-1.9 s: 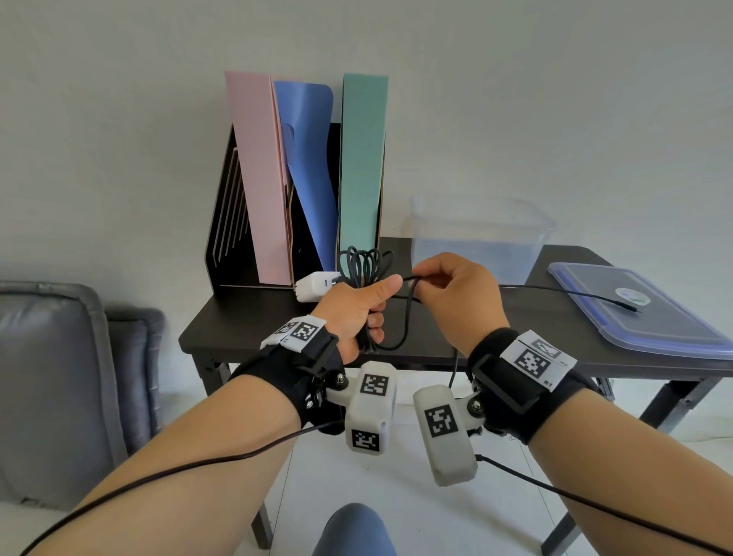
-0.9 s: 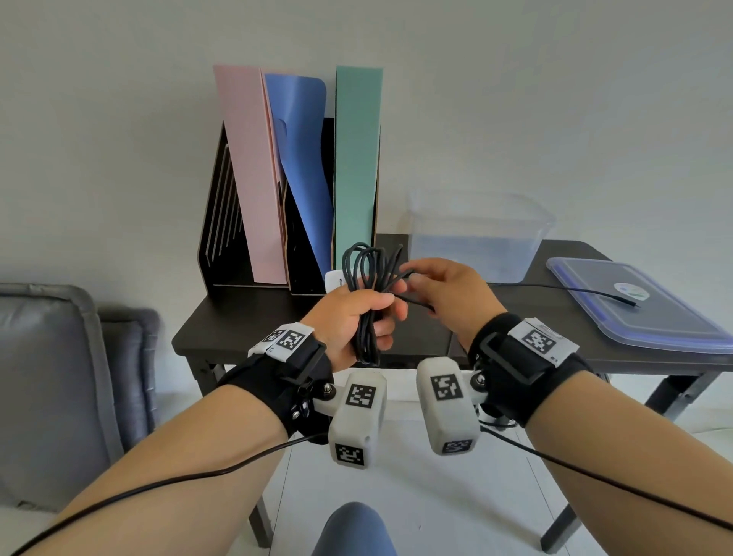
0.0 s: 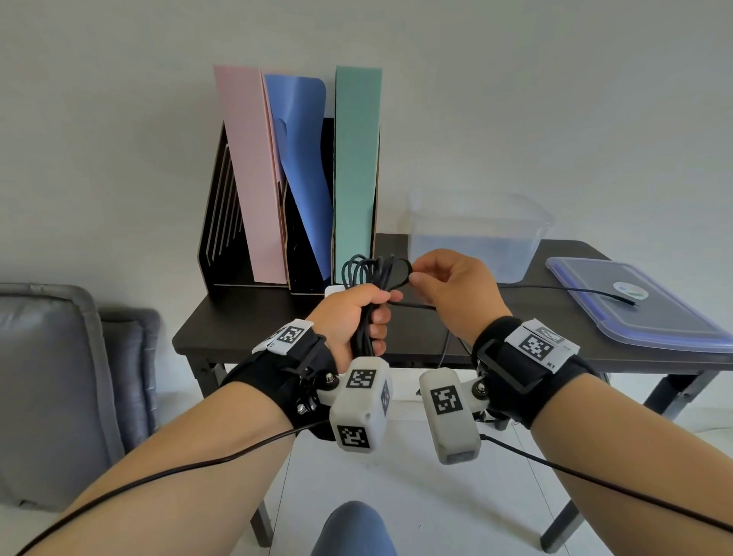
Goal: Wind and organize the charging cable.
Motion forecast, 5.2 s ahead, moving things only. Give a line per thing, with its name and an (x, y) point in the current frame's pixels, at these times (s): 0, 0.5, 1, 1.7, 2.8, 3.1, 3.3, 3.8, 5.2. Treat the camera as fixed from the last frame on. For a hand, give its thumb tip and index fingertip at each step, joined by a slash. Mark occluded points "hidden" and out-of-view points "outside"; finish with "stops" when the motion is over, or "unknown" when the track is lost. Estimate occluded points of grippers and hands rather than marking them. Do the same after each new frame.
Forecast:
black charging cable with white charger: (369, 280) (346, 270) (296, 244) (339, 267) (365, 279) (354, 280) (370, 286) (389, 289) (295, 242)
left hand: (386, 296)/(401, 299) (369, 285)/(370, 278) (317, 243)/(319, 255) (362, 270)/(357, 269) (384, 293)/(399, 287) (375, 287)/(389, 283) (395, 303)/(410, 287) (423, 304)/(417, 309) (312, 237)/(311, 260)
right hand: (413, 272)/(408, 271) (395, 290)/(397, 264) (428, 340)/(425, 345) (415, 278)/(409, 286) (402, 273)/(419, 271) (431, 267)/(430, 276) (424, 258)/(422, 273) (418, 267)/(412, 279) (413, 320)/(397, 315)

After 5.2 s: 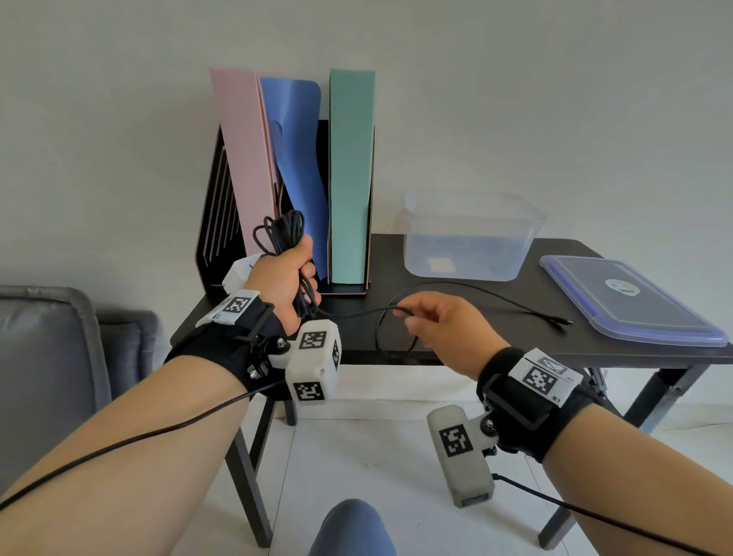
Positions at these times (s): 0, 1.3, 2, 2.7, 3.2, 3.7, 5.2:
black charging cable with white charger: (291, 241) (360, 288) (334, 251) (332, 247) (370, 297) (369, 299) (393, 277)
left hand: (308, 236)/(307, 259) (384, 312)/(388, 304) (359, 257)/(360, 264) (334, 272)/(327, 277) (346, 299)/(353, 293) (339, 300)/(345, 299) (355, 270)/(362, 264)
right hand: (407, 317)/(392, 312) (387, 270)/(391, 273) (397, 336)/(379, 299) (419, 323)/(421, 330) (419, 292)/(413, 295) (425, 273)/(420, 279) (407, 268)/(418, 284)

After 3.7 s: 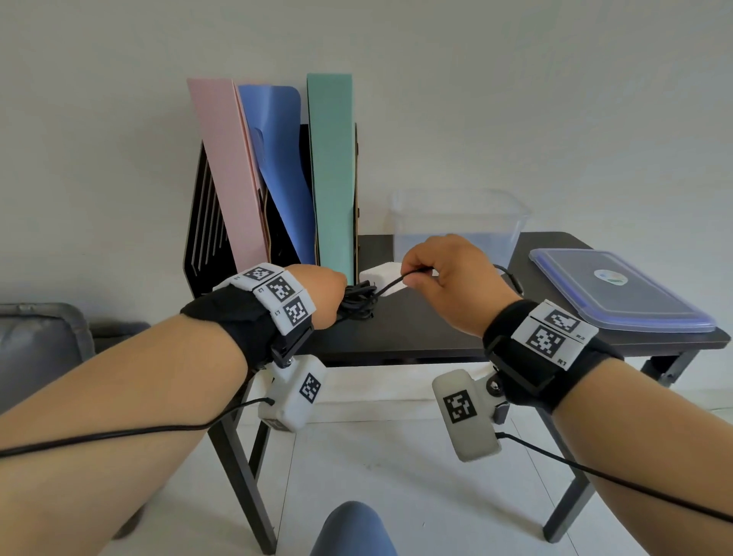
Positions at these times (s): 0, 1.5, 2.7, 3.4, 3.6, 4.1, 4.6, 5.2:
black charging cable with white charger: (355, 300) (378, 277) (366, 231) (375, 255) (371, 254) (371, 259) (377, 269) (384, 274)
left hand: (326, 303)/(332, 302) (341, 273)/(347, 267) (352, 245)/(352, 245) (388, 292)/(388, 264) (375, 281)/(380, 283) (371, 274)/(364, 264) (387, 287)/(385, 281) (394, 292)/(392, 287)
right hand: (409, 272)/(405, 279) (389, 268)/(402, 284) (388, 252)/(397, 273) (395, 265)/(395, 283) (391, 282)/(380, 286) (384, 292)/(380, 286) (386, 289)/(394, 299) (399, 289)/(417, 293)

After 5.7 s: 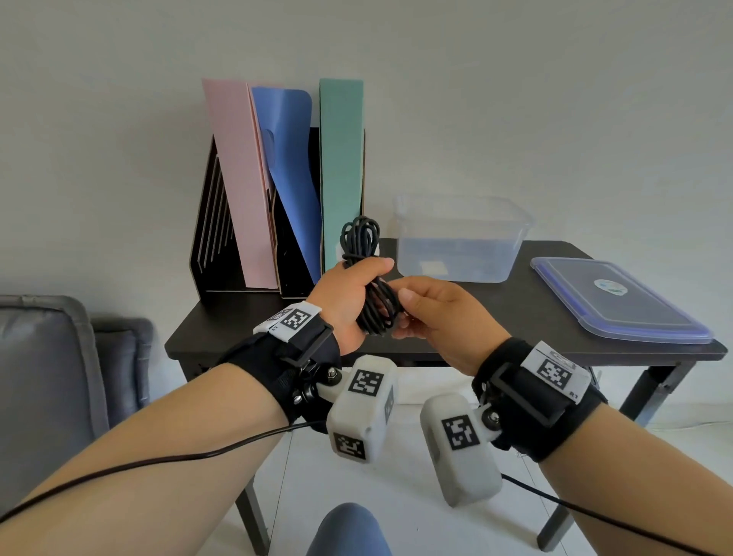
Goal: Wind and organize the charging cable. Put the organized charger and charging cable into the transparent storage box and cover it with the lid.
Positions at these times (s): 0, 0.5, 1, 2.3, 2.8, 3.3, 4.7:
black charging cable with white charger: (364, 258) (352, 247) (376, 249) (457, 215) (480, 175) (469, 212) (476, 272)
left hand: (392, 262)/(388, 270) (386, 261)/(353, 226) (393, 237)/(374, 238) (400, 215)/(386, 202) (418, 180)/(416, 169) (426, 203)/(411, 197) (426, 210)/(419, 234)
right hand: (398, 291)/(374, 296) (394, 288)/(399, 294) (376, 303)/(400, 294) (490, 228)/(495, 212) (516, 178)/(511, 165) (501, 213)/(496, 206) (499, 224)/(500, 233)

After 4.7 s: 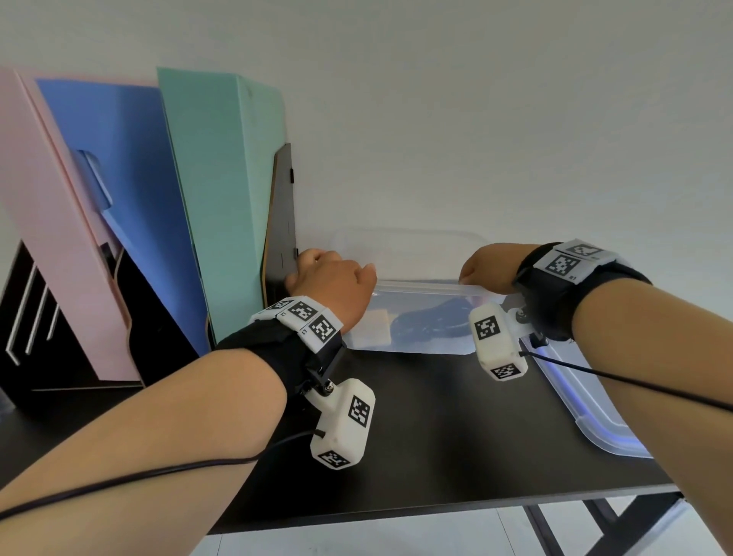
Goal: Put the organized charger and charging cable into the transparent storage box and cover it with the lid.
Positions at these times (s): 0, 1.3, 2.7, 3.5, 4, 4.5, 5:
transparent plastic storage box: (409, 300) (429, 324) (440, 368) (432, 370) (430, 380) (432, 380) (431, 353)
clear lid with blue rim: (590, 395) (641, 391) (510, 273) (443, 295) (440, 306) (443, 305) (437, 286)
left hand: (366, 263)/(358, 293) (385, 303)/(382, 295) (366, 344)/(337, 252) (357, 343)/(331, 257) (360, 346)/(339, 288) (355, 344)/(342, 291) (360, 317)/(346, 275)
right hand: (466, 278)/(468, 286) (542, 419)/(584, 415) (648, 325)/(603, 286) (567, 337)/(540, 307) (520, 362)/(541, 320) (537, 351)/(550, 308) (530, 328)/(538, 296)

